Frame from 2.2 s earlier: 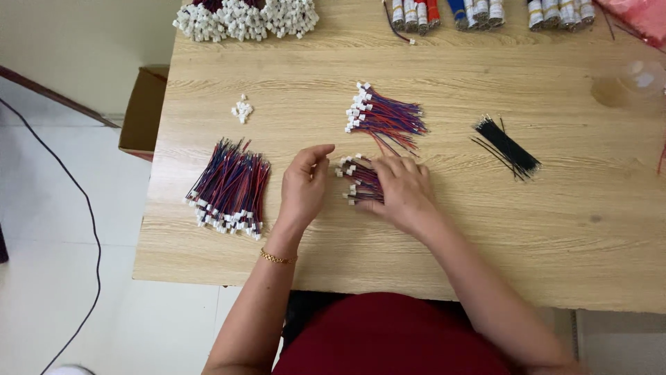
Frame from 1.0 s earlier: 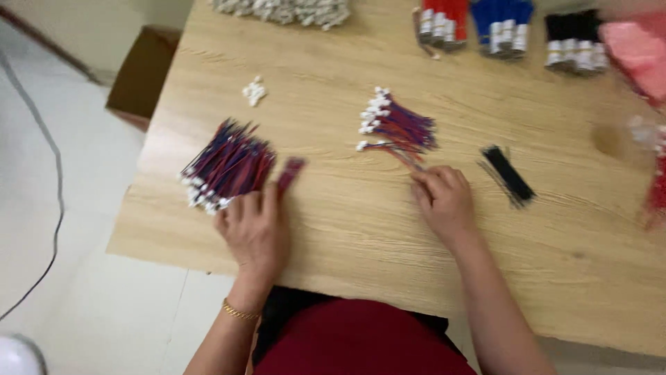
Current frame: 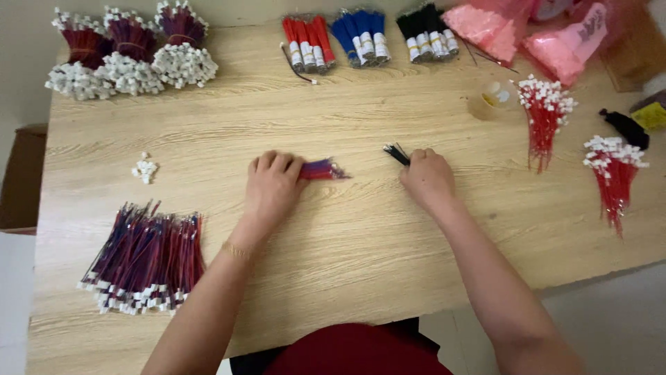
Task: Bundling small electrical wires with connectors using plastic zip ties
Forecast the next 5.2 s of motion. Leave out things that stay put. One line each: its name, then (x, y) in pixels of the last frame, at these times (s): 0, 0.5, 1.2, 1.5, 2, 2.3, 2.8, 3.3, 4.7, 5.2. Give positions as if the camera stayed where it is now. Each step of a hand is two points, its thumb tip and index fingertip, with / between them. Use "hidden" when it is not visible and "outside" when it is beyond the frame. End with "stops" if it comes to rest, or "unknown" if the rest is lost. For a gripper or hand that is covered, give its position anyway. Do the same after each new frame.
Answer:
bunch of red and blue wires with white connectors: (305, 169) (306, 191) (296, 191) stops
bunch of loose black wires: (406, 160) (414, 159) (392, 173) (332, 232) (333, 227) (328, 234) (334, 223) (333, 225) (347, 205) (322, 223)
red and blue lead with white connector: hidden hidden hidden hidden hidden hidden hidden hidden (303, 202) (301, 234)
left hand: (307, 182)/(302, 161) (306, 212)/(290, 181) (314, 233)/(293, 194) (353, 231)/(317, 171) (299, 235)/(303, 225) (306, 242)/(306, 240) (302, 234)/(306, 233) (301, 235)/(303, 237) (284, 184)/(279, 183) (283, 226)/(283, 214)
right hand: (406, 168)/(416, 164) (410, 172)/(417, 166) (388, 182)/(391, 181) (331, 245)/(324, 239) (327, 233)/(327, 237) (314, 244)/(315, 244) (320, 226)/(325, 234) (314, 228)/(316, 228) (328, 211)/(331, 216) (302, 224)/(310, 217)

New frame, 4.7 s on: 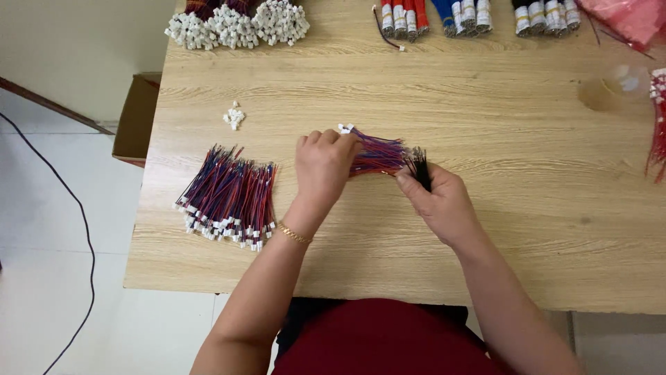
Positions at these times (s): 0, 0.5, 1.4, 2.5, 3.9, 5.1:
bunch of loose black wires: (420, 174) (395, 185) (391, 188) (433, 151) (394, 186) (387, 190)
red and blue lead with white connector: (373, 168) (370, 194) (372, 191) (376, 216) stops
red and blue lead with white connector: hidden hidden hidden (369, 170) (370, 183) (375, 196)
left hand: (357, 147)/(353, 145) (353, 183)/(355, 173) (353, 182)/(359, 174) (346, 176)/(343, 168) (351, 179)/(358, 169) (358, 186)/(361, 176)
right hand: (400, 177)/(402, 182) (375, 182)/(383, 177) (381, 188)/(385, 179) (423, 149)/(416, 157) (377, 186)/(381, 176) (371, 199)/(376, 183)

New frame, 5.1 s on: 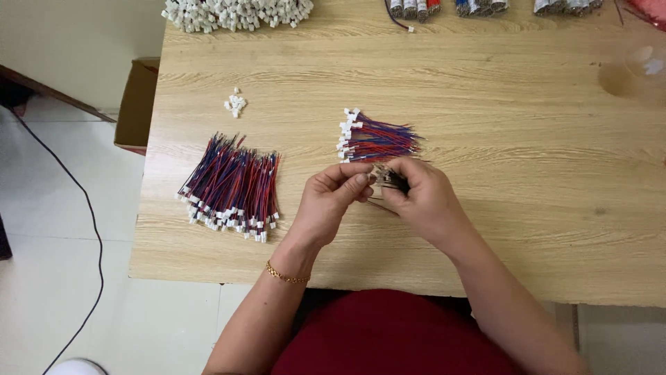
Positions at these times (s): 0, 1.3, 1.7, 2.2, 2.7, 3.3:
bunch of loose black wires: (395, 181) (413, 154) (400, 162) (399, 170) (407, 170) (405, 172)
red and blue lead with white connector: hidden (372, 124) (379, 155) (379, 167) (382, 170) (384, 175)
left hand: (365, 176)/(369, 167) (337, 136)/(338, 129) (366, 159)/(366, 143) (372, 163)/(373, 158) (369, 168)/(372, 161) (365, 170)/(371, 158)
right hand: (379, 190)/(385, 174) (400, 155)/(398, 165) (383, 159)/(382, 166) (388, 170)/(383, 164) (384, 170)/(389, 165) (386, 172)/(392, 171)

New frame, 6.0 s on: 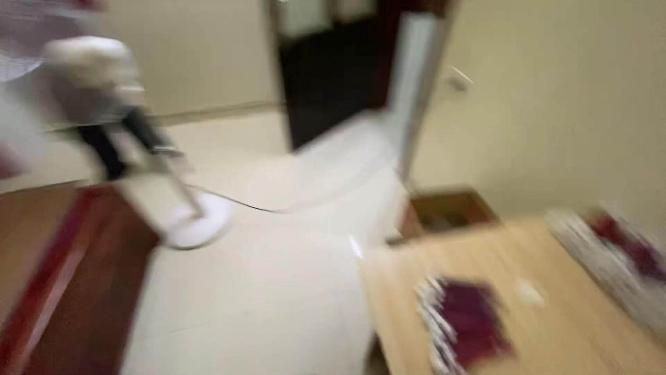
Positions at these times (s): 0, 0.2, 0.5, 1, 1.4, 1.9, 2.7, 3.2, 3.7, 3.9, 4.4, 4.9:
bunch of loose black wires: hidden (531, 330) (548, 336) (541, 335) (548, 339) (584, 330) (543, 318) (539, 316) (540, 314) (524, 312) (605, 324) (538, 293)
red and blue lead with white connector: hidden hidden hidden (475, 239) (470, 242) (493, 250) (493, 285) (492, 287) (492, 291) (484, 296) (439, 318) (439, 318)
left hand: outside/(556, 371) (463, 297)/(465, 280) (431, 234)/(434, 225) (470, 218)/(470, 209) (458, 223)/(461, 219) (486, 242)/(493, 235) (491, 274)/(499, 275) (489, 279)/(499, 280) (489, 280)/(498, 282) (489, 286)/(494, 284) (438, 266)/(443, 257) (446, 214)/(449, 212)

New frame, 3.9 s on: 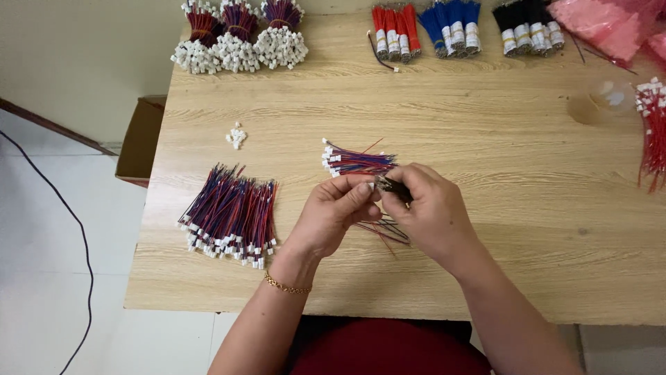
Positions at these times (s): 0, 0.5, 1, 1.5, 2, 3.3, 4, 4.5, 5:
bunch of loose black wires: (398, 189) (468, 153) (417, 162) (406, 171) (406, 189) (386, 198) (430, 174) (421, 168) (409, 171)
red and blue lead with white connector: (383, 194) (366, 238) stops
red and blue lead with white connector: hidden hidden (356, 154) (377, 161) (382, 194) (375, 209) (376, 221) stops
left hand: (367, 185)/(375, 180) (333, 196)/(334, 185) (328, 145)/(331, 141) (366, 168)/(370, 159) (374, 194)/(376, 188) (363, 203)/(368, 195) (351, 215)/(353, 206) (336, 152)/(333, 148) (340, 156)/(342, 145)
right hand: (385, 191)/(387, 182) (450, 152)/(436, 163) (408, 167)/(408, 179) (395, 173)/(397, 183) (385, 192)/(388, 190) (374, 201)/(376, 197) (415, 176)/(407, 184) (414, 172)/(410, 181) (402, 176)/(399, 187)

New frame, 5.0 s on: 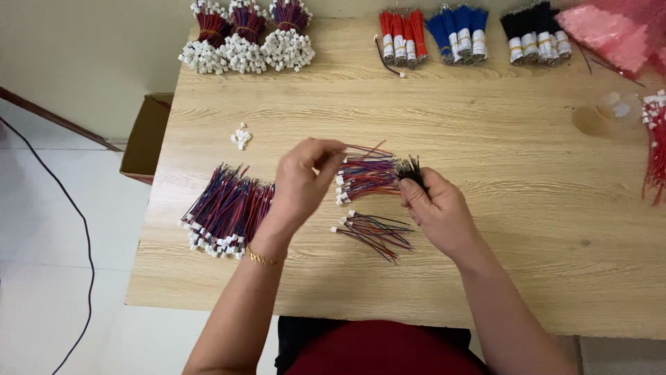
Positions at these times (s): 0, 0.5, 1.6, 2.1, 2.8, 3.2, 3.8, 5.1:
bunch of loose black wires: (413, 176) (403, 195) (396, 200) (392, 202) (420, 168) (409, 168) (405, 200) (383, 208)
red and blue lead with white connector: (369, 149) (386, 197) (379, 201) (380, 205) (383, 224) (383, 224) hidden hidden
red and blue lead with white connector: hidden (363, 151) (363, 151) (363, 151) (364, 149) (366, 140) (380, 194) (374, 213)
left hand: (345, 158)/(348, 148) (376, 196)/(379, 188) (359, 193)/(368, 185) (364, 197)/(369, 189) (335, 155)/(335, 143) (337, 146)/(338, 141) (358, 190)/(365, 180) (358, 202)/(365, 198)
right hand: (406, 181)/(403, 192) (384, 199)/(388, 200) (382, 201)/(383, 194) (382, 203)/(382, 196) (412, 172)/(404, 180) (396, 174)/(395, 185) (385, 197)/(392, 196) (374, 209)/(377, 204)

